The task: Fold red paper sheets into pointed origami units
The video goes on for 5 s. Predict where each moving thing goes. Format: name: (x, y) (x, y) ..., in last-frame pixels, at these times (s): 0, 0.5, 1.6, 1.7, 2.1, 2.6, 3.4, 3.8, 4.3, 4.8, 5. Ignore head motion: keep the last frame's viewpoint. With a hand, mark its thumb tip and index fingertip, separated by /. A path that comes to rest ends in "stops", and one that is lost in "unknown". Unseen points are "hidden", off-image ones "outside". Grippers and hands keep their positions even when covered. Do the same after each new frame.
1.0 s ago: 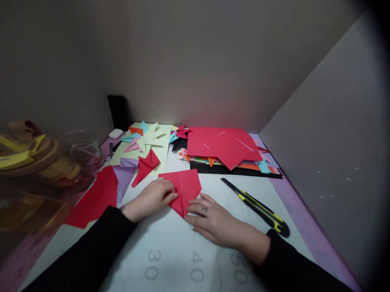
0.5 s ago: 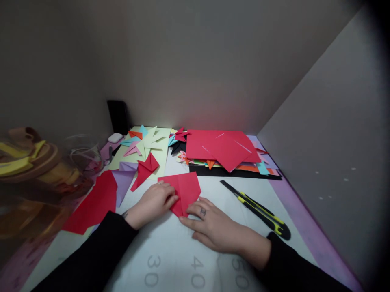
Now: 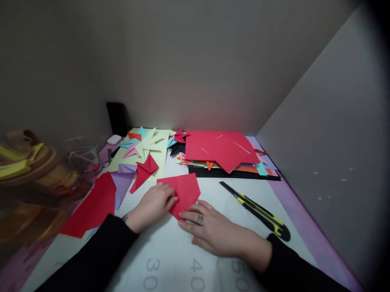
red origami paper sheet: (182, 193) (182, 193) (178, 194) (178, 194) (178, 195) (179, 194) (179, 195) (179, 194) (178, 195) (189, 224) (190, 221)
left hand: (177, 197)/(172, 202) (176, 197)/(172, 202) (181, 260)/(183, 221) (175, 245)/(175, 214) (158, 214)/(160, 201) (174, 204)/(175, 199) (175, 212)/(169, 202) (162, 202)/(160, 197) (154, 196)/(161, 196) (166, 191)/(168, 178) (174, 205)/(176, 185)
right hand: (191, 243)/(178, 225) (191, 245)/(179, 234) (188, 265)/(182, 238) (188, 264)/(182, 240) (190, 261)/(182, 240) (191, 248)/(178, 223) (191, 250)/(176, 227) (186, 245)/(176, 224) (192, 229)/(182, 212) (207, 197)/(208, 185) (210, 195)/(210, 184)

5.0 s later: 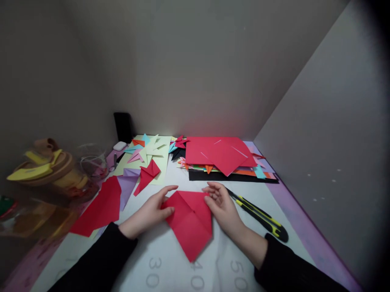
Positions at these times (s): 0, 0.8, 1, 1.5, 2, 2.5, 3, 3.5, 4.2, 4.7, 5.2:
red origami paper sheet: (190, 221) (187, 201) (207, 172) (192, 181) (192, 195) (191, 196) (189, 196) (191, 194) (191, 193) (191, 193) (188, 192)
left hand: (175, 205)/(177, 187) (164, 186)/(173, 181) (174, 197)/(175, 181) (175, 195)/(171, 193) (176, 209)/(176, 204) (180, 223)/(184, 219) (179, 224)/(182, 226) (184, 211)/(183, 217) (182, 208)/(181, 214) (181, 207)/(180, 212) (181, 206)/(178, 212)
right hand: (209, 196)/(209, 186) (207, 205)/(198, 190) (212, 193)/(203, 199) (199, 206)/(194, 215) (197, 216)/(181, 204) (196, 221)/(185, 210) (202, 203)/(201, 209) (201, 195)/(205, 202) (201, 194)/(204, 199) (201, 194)/(203, 198) (194, 196)/(199, 199)

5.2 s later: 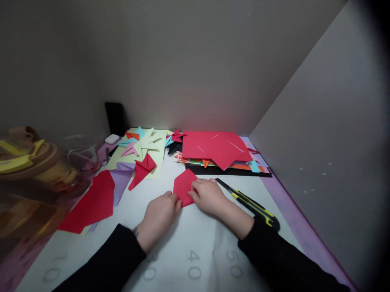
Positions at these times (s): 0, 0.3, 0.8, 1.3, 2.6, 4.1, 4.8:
red origami paper sheet: (185, 187) (186, 191) (185, 196) (185, 195) (184, 195) (186, 194) (187, 191)
left hand: (177, 201)/(174, 207) (172, 219)/(174, 226) (170, 232)/(187, 226) (179, 229)/(191, 225) (177, 225)/(192, 217) (176, 236)/(185, 232) (188, 216)/(186, 221)

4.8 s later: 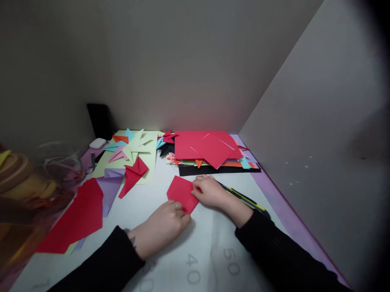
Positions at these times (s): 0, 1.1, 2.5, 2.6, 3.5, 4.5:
red origami paper sheet: (182, 193) (185, 193) (185, 199) (185, 198) (171, 198) (159, 205)
black and yellow utility knife: (243, 197) (243, 197) (238, 197) (240, 189) stops
left hand: (184, 219)/(182, 225) (188, 232)/(190, 203) (166, 194)/(172, 196) (163, 198)/(175, 197) (165, 195)/(165, 179) (151, 228)/(162, 222)
right hand: (192, 191)/(197, 194) (197, 208)/(195, 212) (243, 196)/(231, 193) (242, 192)/(230, 189) (190, 228)/(177, 215) (186, 224)/(172, 229)

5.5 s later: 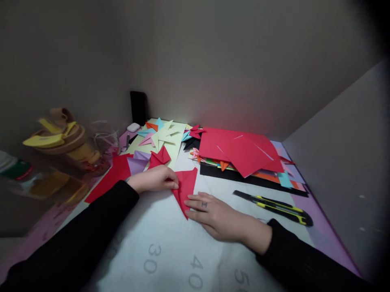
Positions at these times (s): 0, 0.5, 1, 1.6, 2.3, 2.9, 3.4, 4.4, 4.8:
left hand: (179, 188)/(177, 191) (184, 186)/(180, 187) (185, 185)/(182, 187) (178, 195)/(176, 198) (183, 188)/(180, 189) (184, 187)/(181, 187) (184, 187)/(180, 187) (186, 185)/(180, 179) (186, 180)/(183, 170)
right hand: (200, 221)/(184, 215) (201, 222)/(185, 220) (202, 222)/(187, 221) (204, 220)/(187, 219) (204, 225)/(188, 221) (200, 225)/(185, 217) (201, 226)/(187, 219) (200, 231)/(184, 225) (192, 249)/(182, 224)

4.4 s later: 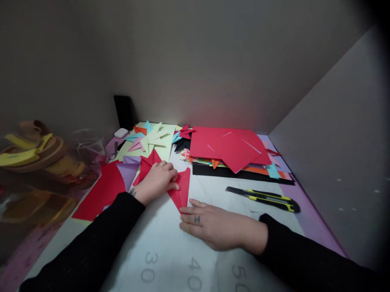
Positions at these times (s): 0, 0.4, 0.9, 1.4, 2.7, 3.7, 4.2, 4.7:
left hand: (179, 188)/(173, 182) (179, 182)/(175, 173) (174, 236)/(186, 208) (166, 192)/(171, 176) (176, 183)/(176, 185) (172, 223)/(179, 202) (162, 191)/(167, 179) (172, 188)/(173, 183)
right hand: (196, 233)/(180, 229) (189, 252)/(177, 228) (189, 262)/(175, 227) (189, 259)/(176, 228) (188, 253)/(177, 204) (191, 262)/(176, 215) (191, 262)/(176, 214) (188, 229)/(181, 198)

